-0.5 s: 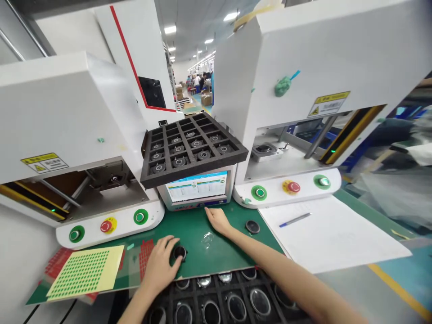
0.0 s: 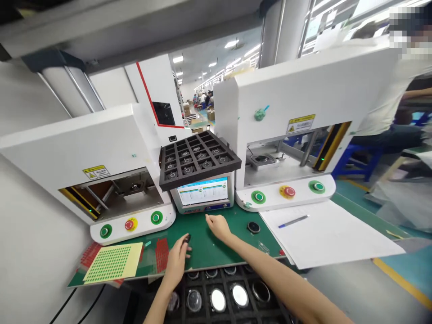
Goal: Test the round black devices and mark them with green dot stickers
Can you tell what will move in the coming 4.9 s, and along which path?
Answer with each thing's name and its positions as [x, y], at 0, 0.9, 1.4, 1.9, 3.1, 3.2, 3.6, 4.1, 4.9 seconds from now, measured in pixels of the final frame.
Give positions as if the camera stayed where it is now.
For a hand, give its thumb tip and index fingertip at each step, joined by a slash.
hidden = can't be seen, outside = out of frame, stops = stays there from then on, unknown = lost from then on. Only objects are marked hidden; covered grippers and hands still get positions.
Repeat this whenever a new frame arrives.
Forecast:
round black device: [187, 240] outside outside outside outside outside outside outside outside
clear protective film: [216, 238] [216, 238] [216, 238] [216, 238] [214, 228] [213, 228] [219, 263] outside outside
left hand: [188, 240]/[192, 238] outside outside outside outside outside outside outside outside
right hand: [201, 215]/[203, 214] outside outside outside [209, 230]/[209, 225] [210, 230]/[209, 225] [218, 299]/[213, 276] outside outside

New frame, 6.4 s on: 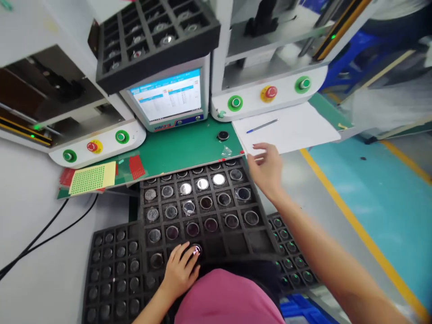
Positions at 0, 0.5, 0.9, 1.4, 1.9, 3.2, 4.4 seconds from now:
round black device: [223, 136] [218, 139] [203, 159] [202, 229] [200, 240] [183, 222] [184, 216]
clear protective film: [227, 151] [227, 151] [227, 151] [227, 151] [227, 151] [227, 151] [196, 219]
left hand: [193, 261]/[200, 255] [181, 242]/[187, 236] [192, 221]/[201, 220] [203, 234]/[204, 232] [197, 245]/[197, 236] [178, 220]/[180, 218] [191, 222]/[184, 215]
right hand: [246, 157]/[249, 149] [212, 124]/[216, 117] [205, 153]/[209, 140] [219, 230]/[229, 210] [215, 237]/[211, 229] [213, 224]/[220, 242] [195, 213]/[204, 202]

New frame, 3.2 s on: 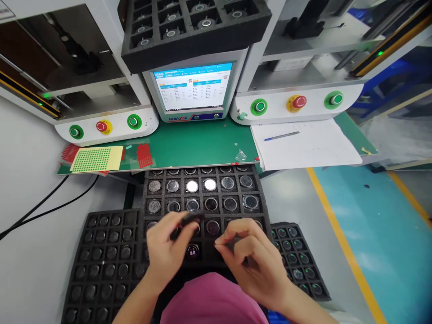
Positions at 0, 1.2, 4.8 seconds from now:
clear protective film: [240, 156] [206, 220] hidden
left hand: [190, 217]/[192, 215] [208, 223]/[196, 213] [208, 227]/[189, 222]
right hand: [229, 229]/[238, 249] [212, 214]/[223, 204] unknown

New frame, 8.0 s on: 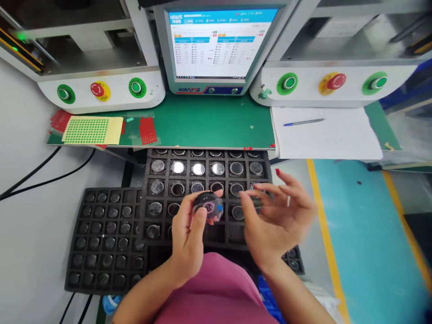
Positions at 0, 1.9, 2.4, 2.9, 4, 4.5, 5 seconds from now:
round black device: [207, 207] [120, 232] hidden hidden hidden hidden hidden
black foam tray of devices: [207, 193] [207, 193] [209, 196] [199, 205] [197, 215] [206, 200] [206, 200]
left hand: [202, 204]/[210, 199] [124, 223]/[122, 222] [135, 202]/[148, 202] [135, 216]/[141, 216] [142, 218]/[147, 222] [130, 216]/[128, 215] [126, 210]/[122, 212]

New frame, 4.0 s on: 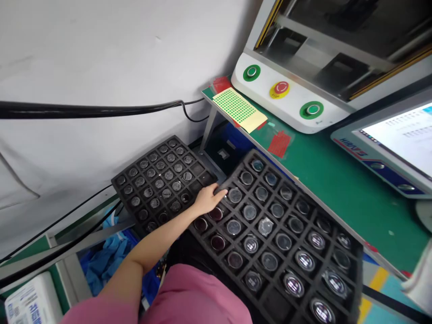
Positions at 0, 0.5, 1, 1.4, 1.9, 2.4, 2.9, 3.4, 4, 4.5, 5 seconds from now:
round black device: hidden hidden [189, 171] [233, 169] [305, 222] [304, 220] [295, 216] [293, 217] [347, 256] [323, 236] [253, 215]
clear film with blue tab: hidden hidden hidden [240, 168] [320, 224] [319, 223] [309, 218] [307, 220] [378, 265] outside [341, 198]
black foam tray of devices: [274, 236] [283, 232] stops
left hand: [224, 189]/[221, 195] [195, 175]/[192, 173] [196, 168]/[190, 167] [252, 174]/[241, 162] [331, 234]/[322, 213] [330, 233]/[320, 213] [315, 226]/[309, 209] [313, 228]/[307, 210] [409, 273]/[367, 250] [364, 240]/[341, 234] [264, 220]/[261, 214]

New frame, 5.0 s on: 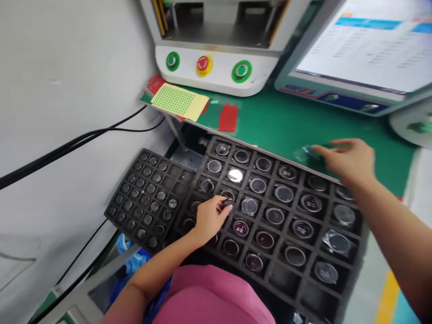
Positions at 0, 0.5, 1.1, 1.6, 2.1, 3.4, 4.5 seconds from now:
round black device: hidden [164, 168] [178, 169] [218, 195] [210, 191] hidden [205, 169]
clear film with blue tab: hidden hidden [179, 168] [257, 197] hidden [339, 154] [339, 154]
clear sheet of red stickers: [227, 118] [227, 118] [227, 118] [227, 118] [227, 118] [228, 134] [228, 174]
left hand: [232, 207]/[230, 202] [168, 166]/[166, 165] [173, 164]/[181, 166] [211, 194]/[221, 189] [213, 188]/[216, 192] [217, 134]/[216, 137] [223, 171]/[214, 179]
right hand: [311, 149]/[324, 149] [294, 170]/[311, 173] [252, 188]/[252, 185] [281, 182]/[281, 189] unknown

